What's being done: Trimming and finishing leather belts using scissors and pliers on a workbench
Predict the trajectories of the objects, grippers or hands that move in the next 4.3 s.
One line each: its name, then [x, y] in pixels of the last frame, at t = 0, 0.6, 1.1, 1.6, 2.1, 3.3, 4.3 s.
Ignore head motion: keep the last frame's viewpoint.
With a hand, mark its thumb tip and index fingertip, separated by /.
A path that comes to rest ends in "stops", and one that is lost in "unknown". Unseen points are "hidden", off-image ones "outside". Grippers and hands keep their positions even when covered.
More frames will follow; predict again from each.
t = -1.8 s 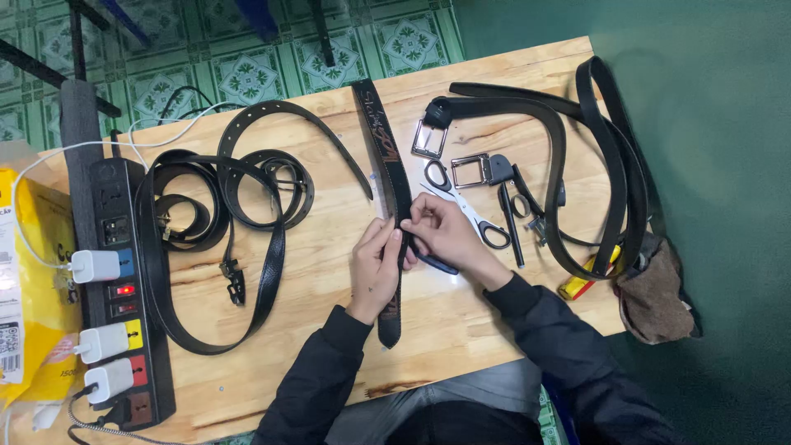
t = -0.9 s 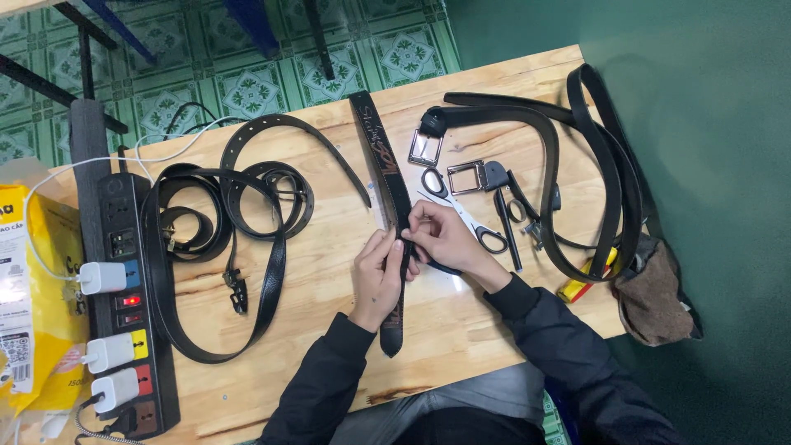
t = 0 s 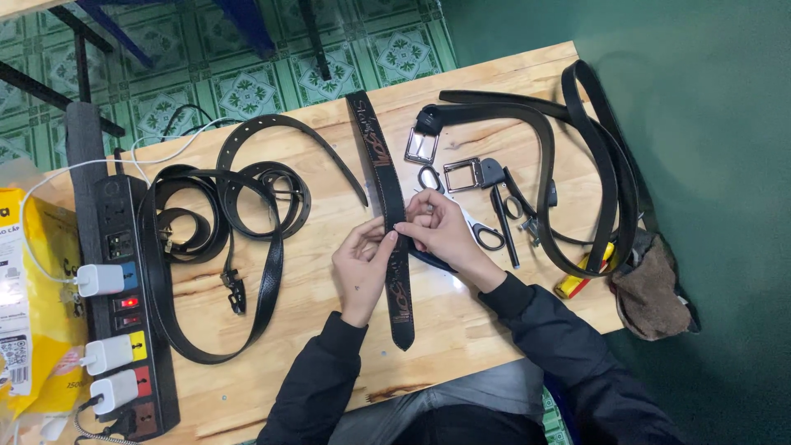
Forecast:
left hand: [392, 234]/[381, 216] [392, 232]/[379, 215] [395, 236]/[397, 241] [396, 245]/[402, 259] [393, 245]/[403, 246] [387, 241]/[399, 247] [394, 240]/[383, 251]
right hand: [400, 227]/[409, 212] [398, 227]/[406, 215] [404, 227]/[409, 232] [399, 236]/[411, 253] [390, 236]/[396, 252] [396, 237]/[398, 248] [397, 232]/[397, 237]

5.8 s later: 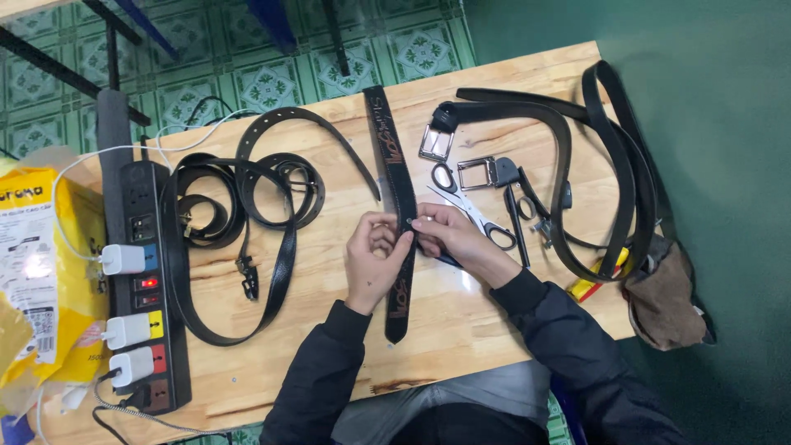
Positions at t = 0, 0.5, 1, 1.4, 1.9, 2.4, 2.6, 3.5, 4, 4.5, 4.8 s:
left hand: [409, 232]/[394, 217] [407, 233]/[411, 216] [401, 226]/[408, 220] [395, 227]/[400, 215] [396, 231]/[372, 200] [397, 231]/[372, 220] [399, 230]/[375, 217] [398, 230]/[377, 216] [400, 229]/[377, 215] [398, 229]/[378, 216] [388, 229]/[373, 212]
right hand: [413, 223]/[407, 224] [411, 225]/[403, 224] [410, 228]/[405, 228] [406, 224]/[406, 200] [406, 225]/[400, 217] [406, 228]/[410, 222] [409, 224]/[413, 223] [413, 222]/[415, 220] [414, 228]/[423, 225] [445, 207]/[446, 202] [518, 221]/[527, 209]

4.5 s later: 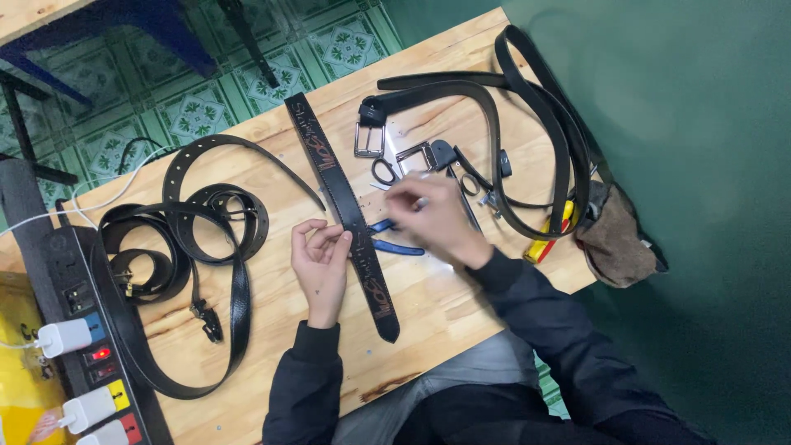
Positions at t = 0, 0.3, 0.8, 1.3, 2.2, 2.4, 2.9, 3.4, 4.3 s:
black leather belt with red lettering: [347, 213] [339, 213] stops
scissors with black and white handles: [391, 179] [391, 179] [391, 179] [396, 197] [398, 198] [397, 200] [401, 199] [396, 188] [366, 225]
left hand: [346, 234]/[322, 225] [336, 237]/[316, 223] [339, 246]/[336, 216] [339, 245]/[313, 205] [341, 247]/[335, 222] [343, 248]/[335, 219] [338, 254]/[336, 218] [339, 247]/[339, 216] [324, 230]/[337, 218]
right hand: [382, 202]/[381, 198] [458, 200]/[465, 186] [443, 218]/[463, 188] [400, 223]/[394, 208] [414, 211]/[411, 198] [415, 212]/[413, 195] [406, 210]/[401, 192] [400, 197]/[390, 180] [383, 226]/[373, 223]

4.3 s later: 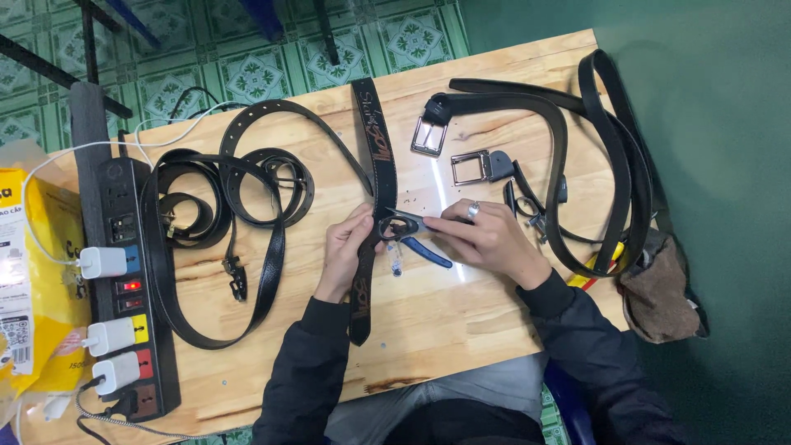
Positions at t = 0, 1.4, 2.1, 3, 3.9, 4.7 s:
black leather belt with red lettering: [383, 208] [384, 206] [380, 206] [392, 230] [391, 232] [384, 228]
scissors with black and white handles: [429, 224] [428, 228] [424, 235] [441, 264] [450, 244] [439, 246]
left hand: [371, 218]/[386, 208] [373, 220]/[381, 205] [372, 218]/[377, 202] [376, 235]/[391, 224] [403, 277]/[397, 222] [377, 256]/[387, 220]
right hand: [437, 227]/[426, 222] [435, 234]/[419, 225] [426, 243]/[414, 227] [439, 261]/[422, 251] [452, 250]/[430, 245] [437, 251]/[418, 248]

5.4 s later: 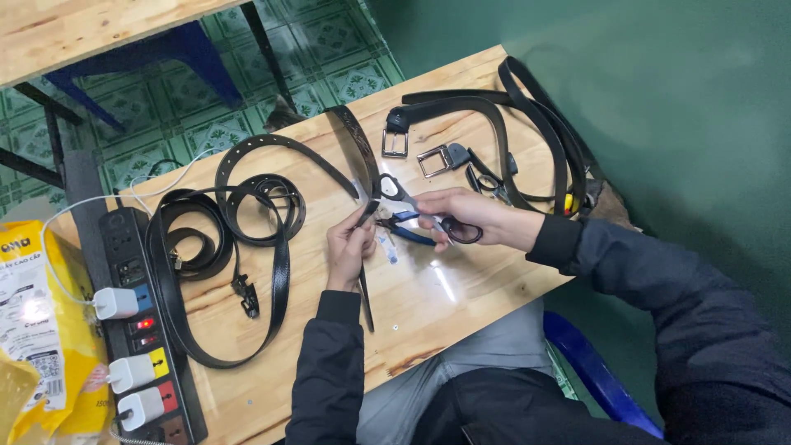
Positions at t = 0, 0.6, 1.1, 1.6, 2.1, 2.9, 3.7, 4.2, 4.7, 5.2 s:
black leather belt with red lettering: [371, 208] [367, 205] [361, 205] [349, 197] [346, 193] [356, 197] [363, 195] [370, 193] [395, 203] [409, 218]
scissors with black and white handles: [423, 211] [437, 197] [422, 193] [404, 191] [419, 179] [401, 194] [400, 197] [409, 201] [438, 221] [449, 232]
left hand: [371, 231]/[378, 205] [366, 224]/[367, 195] [359, 213]/[365, 189] [346, 201]/[348, 182] [344, 201]/[346, 181] [349, 204]/[356, 190] [354, 204]/[364, 191] [364, 202]/[369, 184] [390, 219]/[394, 199] [404, 237]/[407, 219]
right hand: [417, 205]/[403, 207] [450, 200]/[429, 179] [444, 215]/[426, 199] [420, 179]/[403, 177] [414, 191]/[411, 184] [411, 197]/[396, 189] [413, 199]/[400, 193] [422, 213]/[406, 198] [444, 227]/[431, 227] [457, 240]/[437, 226]

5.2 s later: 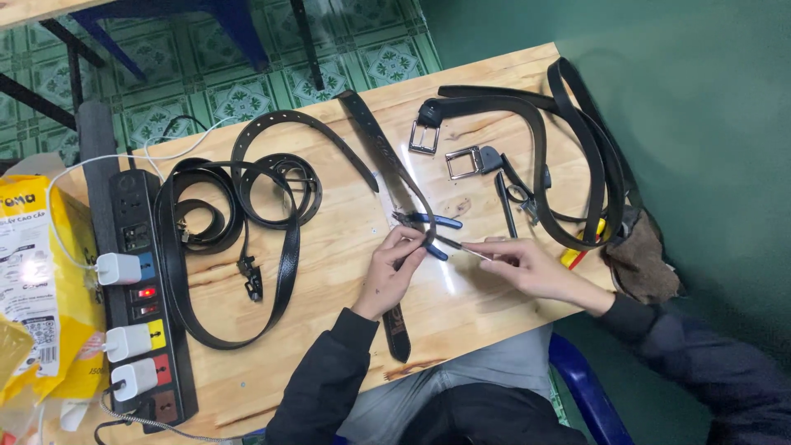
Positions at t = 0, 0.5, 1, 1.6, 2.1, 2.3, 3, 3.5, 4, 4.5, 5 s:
left hand: [423, 249]/[429, 231] [416, 249]/[426, 232] [414, 249]/[426, 232] stops
right hand: [481, 263]/[461, 244] [487, 258]/[469, 246] [495, 254]/[469, 246] [481, 259]/[462, 246] [495, 246]/[464, 241] [481, 259]/[463, 245] [489, 248]/[461, 240] [480, 252]/[465, 246] [467, 256]/[453, 249] [469, 257]/[456, 259] [481, 248]/[459, 244]

